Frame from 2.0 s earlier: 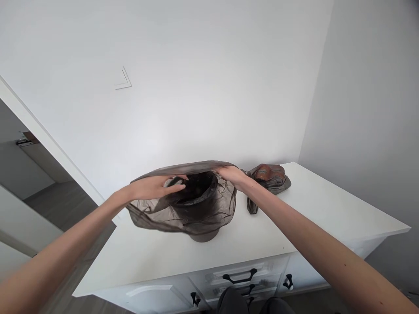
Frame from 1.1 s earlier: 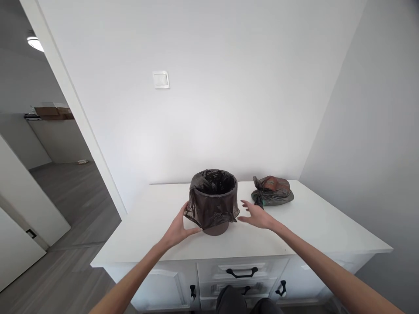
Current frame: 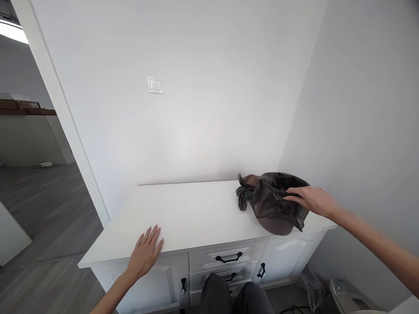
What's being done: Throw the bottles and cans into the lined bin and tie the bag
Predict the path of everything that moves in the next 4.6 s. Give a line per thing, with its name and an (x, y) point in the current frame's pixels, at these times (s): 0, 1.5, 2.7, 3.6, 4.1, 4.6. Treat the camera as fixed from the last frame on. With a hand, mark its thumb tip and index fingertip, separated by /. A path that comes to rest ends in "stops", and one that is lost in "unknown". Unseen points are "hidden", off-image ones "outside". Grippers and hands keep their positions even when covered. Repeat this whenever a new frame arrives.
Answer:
dark plastic bin liner: (280, 199) (287, 194) stops
translucent dark plastic bag: (247, 188) (207, 215) (205, 213) (202, 219) (203, 212) (197, 215)
left hand: (162, 245)/(162, 230) (205, 230)/(201, 226) (185, 221)/(184, 226) (215, 246)/(215, 237) (190, 215)/(188, 220) (166, 218)/(166, 211)
right hand: (286, 196)/(288, 194) (219, 225)/(210, 220) (213, 210)/(214, 212) (221, 198)/(220, 203) (239, 199)/(241, 192) (209, 228)/(195, 219)

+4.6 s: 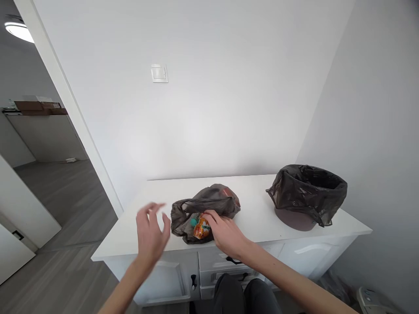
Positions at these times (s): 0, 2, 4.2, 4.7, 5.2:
translucent dark plastic bag: (205, 211) (222, 215) (242, 221) (246, 221) (239, 222)
orange soda can: (202, 228) (157, 196) stops
left hand: (171, 217)/(171, 209) (156, 197)/(161, 182) (244, 227)/(243, 218) unknown
right hand: (218, 229)/(203, 218) (227, 223)/(222, 221) unknown

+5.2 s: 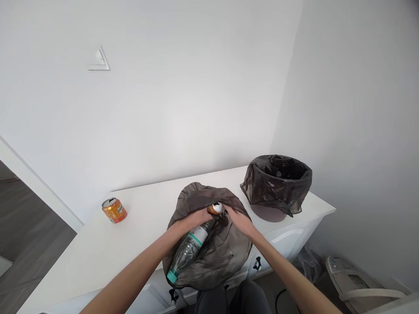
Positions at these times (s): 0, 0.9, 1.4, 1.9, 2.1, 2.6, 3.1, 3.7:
translucent dark plastic bag: (209, 235) (190, 226) (189, 229) stops
orange soda can: (215, 210) (150, 212) (88, 251) (98, 232) (96, 237) stops
clear bottle with teal cap: (189, 249) (189, 249) (181, 251) (185, 246) (186, 229) (142, 242) (75, 259) (78, 241)
clear bottle with teal cap: hidden (180, 225) (180, 225) (180, 225) (180, 225) (180, 225) (174, 234) (173, 224)
left hand: (219, 214)/(218, 202) (163, 218)/(150, 205) (108, 241)/(89, 245) (110, 238)/(82, 237) (95, 257)/(74, 250) (138, 260)/(138, 239) (74, 261)/(63, 264) (85, 251)/(47, 255)
right hand: (225, 204)/(218, 200) (201, 202)/(202, 189) (193, 243)/(176, 241) (194, 241)/(178, 233) (184, 240)/(175, 219) (164, 268)/(154, 232) (182, 236)/(169, 226) (169, 234)/(173, 207)

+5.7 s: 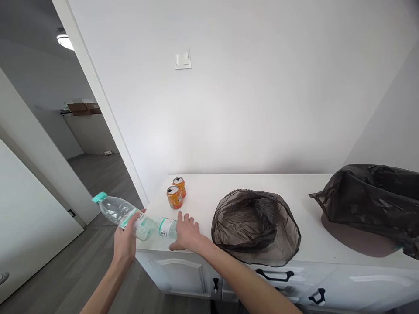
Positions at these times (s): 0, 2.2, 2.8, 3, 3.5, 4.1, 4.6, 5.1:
translucent dark plastic bag: (254, 226) (259, 210) (261, 187) (250, 219) (243, 250) (247, 231) (252, 230) (252, 229)
clear bottle with teal cap: (124, 215) (160, 192) stops
clear bottle with teal cap: (168, 229) (198, 183) stops
left hand: (140, 213)/(145, 212) (223, 178)/(221, 175) (210, 190)/(205, 193) (205, 203)/(198, 205) (201, 212)/(197, 215) (180, 201)/(179, 198) (244, 234)/(242, 220) (237, 266)/(252, 244)
right hand: (171, 250)/(176, 218) (291, 202)/(291, 198) (309, 226)/(319, 230) (307, 249)/(315, 254) (288, 261)/(285, 264) (286, 193)/(287, 192) (269, 216)/(265, 202) (305, 273)/(283, 223)

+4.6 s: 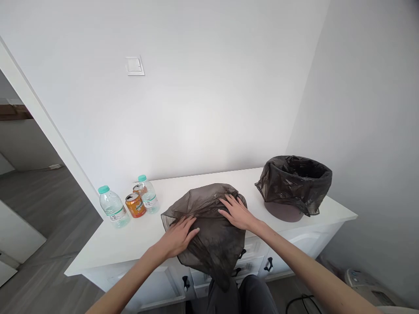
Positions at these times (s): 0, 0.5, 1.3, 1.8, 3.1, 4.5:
translucent dark plastic bag: (208, 227) (209, 226) (202, 219) (212, 233) (188, 230) (212, 232)
left hand: (198, 232)/(199, 219) (194, 263)/(206, 239) (207, 222)/(211, 207) (198, 234)/(207, 221) (166, 236)/(177, 218) (186, 231)/(191, 218)
right hand: (219, 211)/(219, 200) (247, 253)/(232, 215) (218, 212)/(215, 200) (231, 224)/(229, 211) (203, 223)/(203, 225) (230, 229)/(227, 222)

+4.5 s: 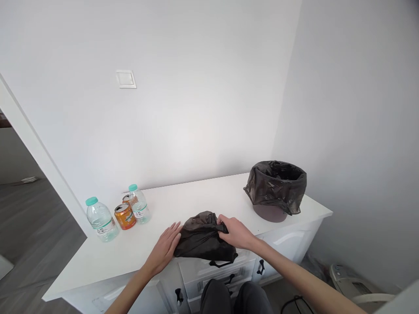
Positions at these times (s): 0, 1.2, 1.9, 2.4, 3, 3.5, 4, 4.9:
translucent dark plastic bag: (204, 238) (222, 206) (216, 224) (217, 227) (221, 215) (225, 207) (234, 189) (239, 185)
left hand: (179, 239)/(184, 226) (193, 219)/(183, 203) (196, 222)/(191, 208) (218, 234)/(221, 221) (189, 231)/(188, 218) stops
right hand: (221, 233)/(218, 227) (230, 200)/(224, 197) (232, 232)/(230, 210) (230, 234)/(231, 221) (239, 212)/(239, 202) (218, 224)/(222, 214) (233, 198)/(234, 193) (231, 205)/(233, 196)

